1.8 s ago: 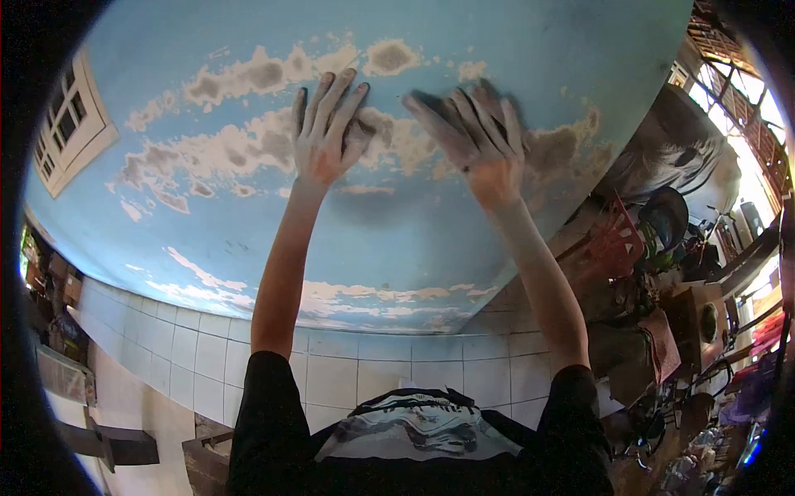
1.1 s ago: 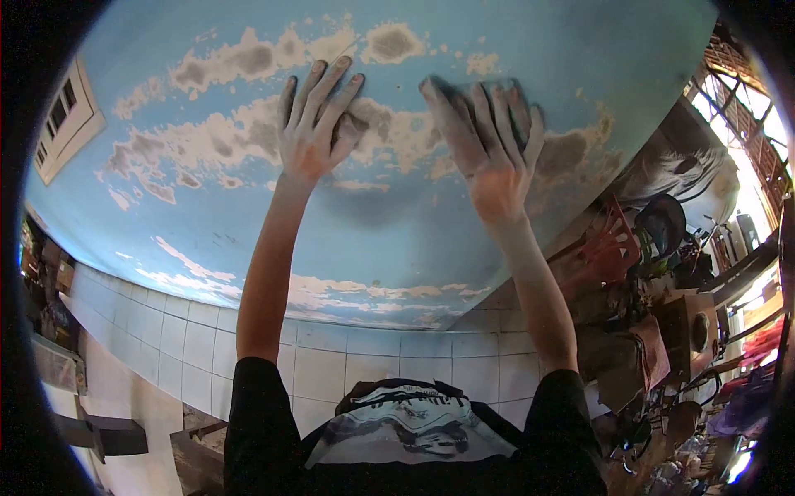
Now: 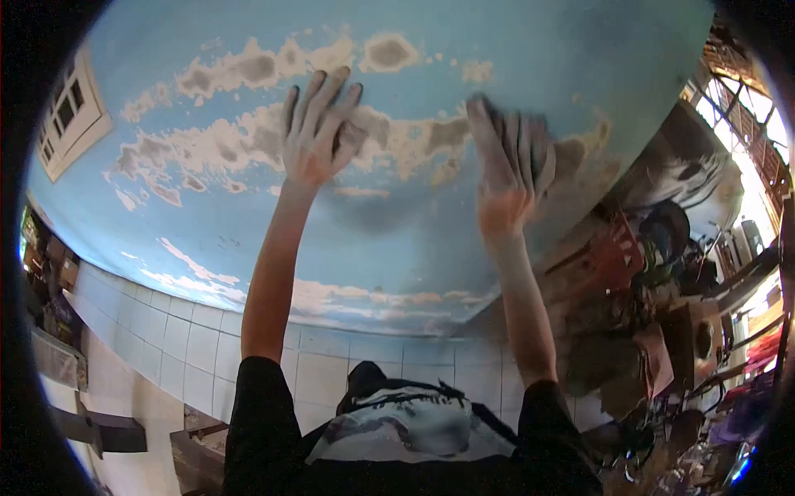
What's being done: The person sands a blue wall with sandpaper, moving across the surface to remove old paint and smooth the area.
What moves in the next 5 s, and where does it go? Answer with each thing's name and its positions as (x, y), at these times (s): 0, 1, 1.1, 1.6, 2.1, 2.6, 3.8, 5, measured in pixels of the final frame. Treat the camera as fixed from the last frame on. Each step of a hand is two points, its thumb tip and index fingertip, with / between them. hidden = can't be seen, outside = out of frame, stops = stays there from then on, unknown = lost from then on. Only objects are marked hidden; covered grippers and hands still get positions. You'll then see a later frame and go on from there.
reddish-brown sandpaper sheet: (499, 141) (482, 115) (425, 145) (468, 128) (500, 129) (484, 104) (492, 150) (437, 100)
left hand: (346, 116)/(356, 85) (373, 157)/(386, 123) (356, 159)/(356, 123) (329, 141)/(298, 105) (320, 147)/(308, 114) unknown
right hand: (494, 147)/(486, 115) (470, 133)/(486, 97) (426, 153)/(417, 117) (435, 133)/(460, 99) (466, 127)/(482, 102) (452, 110)/(476, 75) (462, 155)/(467, 133) (453, 106)/(422, 87)

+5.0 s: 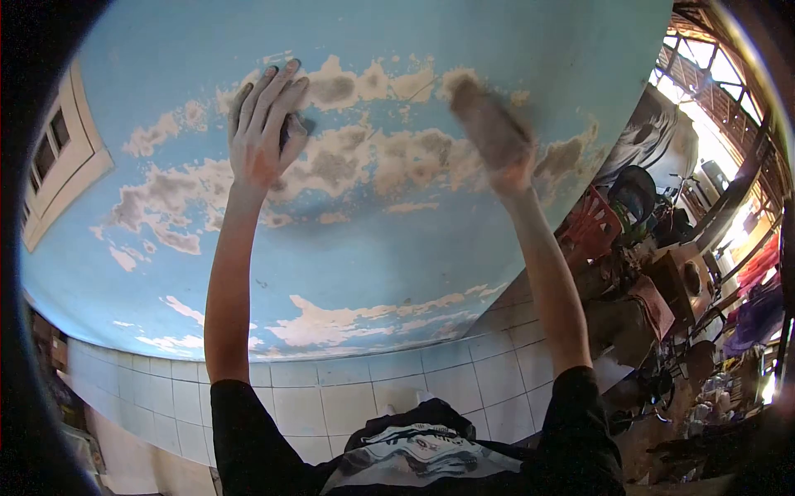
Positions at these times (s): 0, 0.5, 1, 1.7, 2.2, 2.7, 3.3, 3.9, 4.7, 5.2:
reddish-brown sandpaper sheet: (488, 122) (468, 132) (488, 101) (487, 117) (535, 112) (560, 110) (579, 112) (585, 130) (583, 125) (582, 123)
left hand: (285, 112)/(302, 79) (285, 114)/(303, 81) (284, 114)/(304, 82) (284, 113)/(303, 83) (283, 113)/(298, 83) (377, 87)/(406, 65) (382, 81)/(407, 57) stops
right hand: (502, 126)/(474, 111) (471, 149)/(469, 112) (473, 117)/(481, 96) (501, 116)/(510, 89) (505, 122)/(498, 107) (529, 120)/(541, 104) (536, 126)/(553, 119) (568, 139)/(580, 125) (569, 139)/(581, 130) (558, 130)/(555, 120)

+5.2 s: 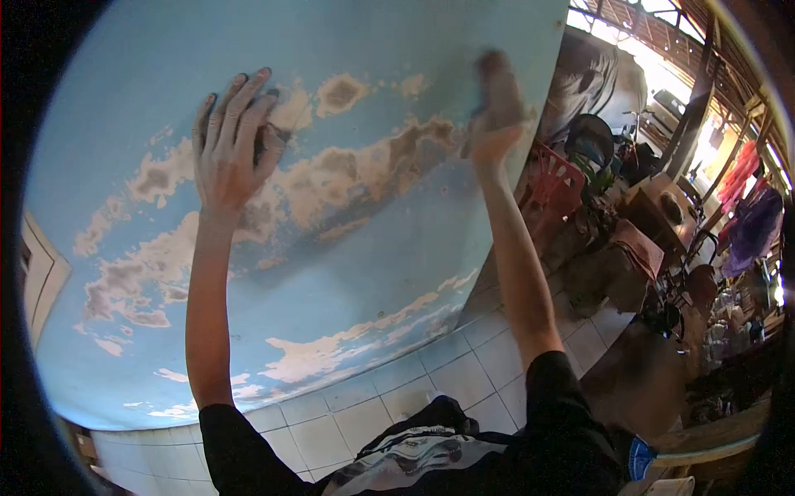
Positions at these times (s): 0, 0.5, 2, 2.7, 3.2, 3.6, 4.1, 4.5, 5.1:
reddish-brown sandpaper sheet: (499, 87) (443, 228) (434, 195) (409, 221) (453, 177) (446, 196) (400, 210) (377, 213) (383, 214)
left hand: (259, 121)/(271, 94) (261, 121)/(271, 96) (320, 152)/(350, 124) (361, 164)/(391, 135) (360, 166)/(390, 136) unknown
right hand: (473, 103)/(470, 93) (434, 237)/(441, 211) (409, 196)/(438, 171) (404, 217)/(416, 188) (432, 176)/(448, 153) (428, 194)/(444, 173) (388, 212)/(396, 185) (375, 226)/(366, 196) (385, 233)/(362, 210)

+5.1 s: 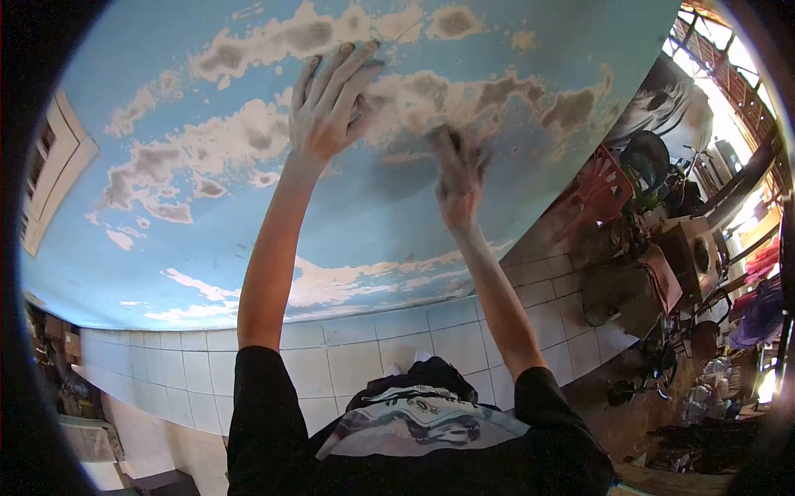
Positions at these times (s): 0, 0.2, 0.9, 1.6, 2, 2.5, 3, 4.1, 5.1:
reddish-brown sandpaper sheet: (452, 156) (445, 192) (452, 183) (426, 160) (410, 163) (415, 159) (409, 169) (409, 162) (407, 179)
left hand: (356, 90)/(373, 69) (354, 92)/(373, 72) (333, 118)/(348, 104) (312, 150)/(314, 120) (320, 151)/(316, 120) (308, 159)/(312, 128) (300, 166)/(308, 133) (298, 166)/(303, 134) (261, 194)/(247, 167)
right hand: (448, 175)/(433, 146) (439, 201)/(432, 170) (441, 190)/(420, 174) (405, 173)/(389, 163) (401, 174)/(383, 169) (402, 170)/(379, 164) (400, 168)/(382, 162) (384, 169)/(375, 161) (396, 187)/(373, 188)

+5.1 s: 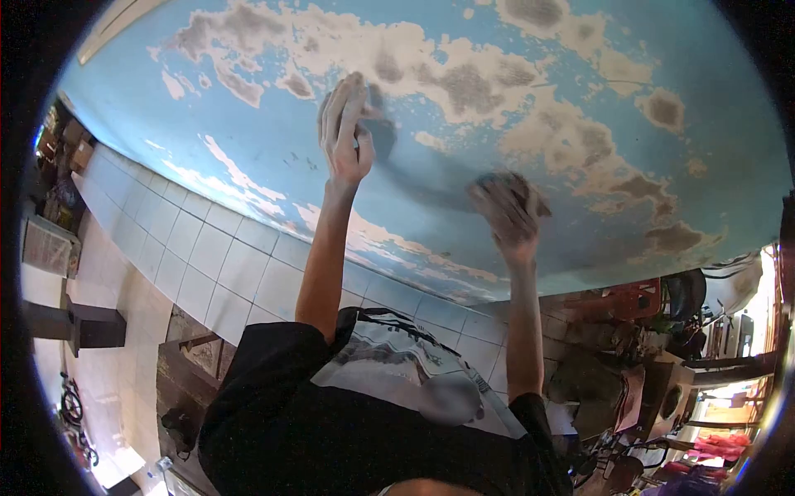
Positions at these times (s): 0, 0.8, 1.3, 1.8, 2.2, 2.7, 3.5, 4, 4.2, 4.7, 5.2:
reddish-brown sandpaper sheet: (507, 201) (482, 201) (446, 168) (473, 155) (450, 155) (425, 130) (434, 151) (469, 160) (436, 128) (428, 158) (439, 161)
left hand: (352, 123)/(356, 88) (322, 131)/(334, 89) (307, 102)/(301, 65) (339, 85)/(339, 53) (334, 85)/(345, 58) (327, 84)/(344, 56) (339, 85)/(346, 53) (342, 89)/(351, 57) (342, 87)/(351, 56) (362, 97)/(384, 70) (363, 98)/(385, 71)
right hand: (491, 199)/(472, 189) (472, 211)/(449, 194) (431, 174)/(407, 151) (441, 163)/(444, 132) (440, 166)/(430, 135) (410, 150)/(416, 123) (430, 161)/(421, 126) (426, 147)/(425, 114) (418, 146)/(420, 117) (425, 167)/(410, 139) (438, 169)/(425, 141)

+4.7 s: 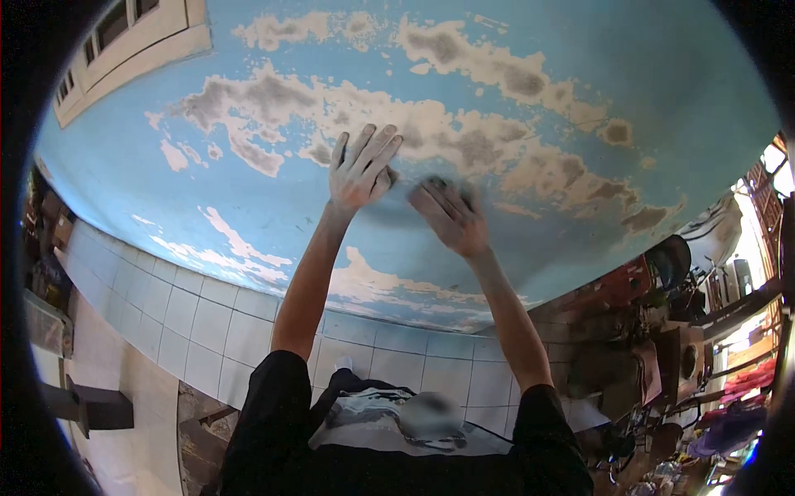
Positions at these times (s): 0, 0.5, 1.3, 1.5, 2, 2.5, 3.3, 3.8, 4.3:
reddish-brown sandpaper sheet: (437, 206) (446, 206) (438, 183) (437, 190) (455, 188) (487, 206) (491, 192) (483, 197) (372, 153)
left hand: (380, 162)/(397, 136) (381, 163)/(398, 138) (378, 165)/(398, 140) (357, 156)/(381, 130) (341, 148)/(359, 117) (335, 146)/(356, 120) (327, 135)/(343, 110) (306, 133)/(328, 114) (280, 134)/(293, 106)
right hand: (433, 213)/(422, 192) (444, 213)/(434, 191) (433, 189)/(425, 167) (436, 207)/(433, 182) (436, 200)/(442, 171) (469, 210)/(497, 191) (469, 197)/(476, 173) (443, 190)/(457, 169) (382, 174)/(376, 142)

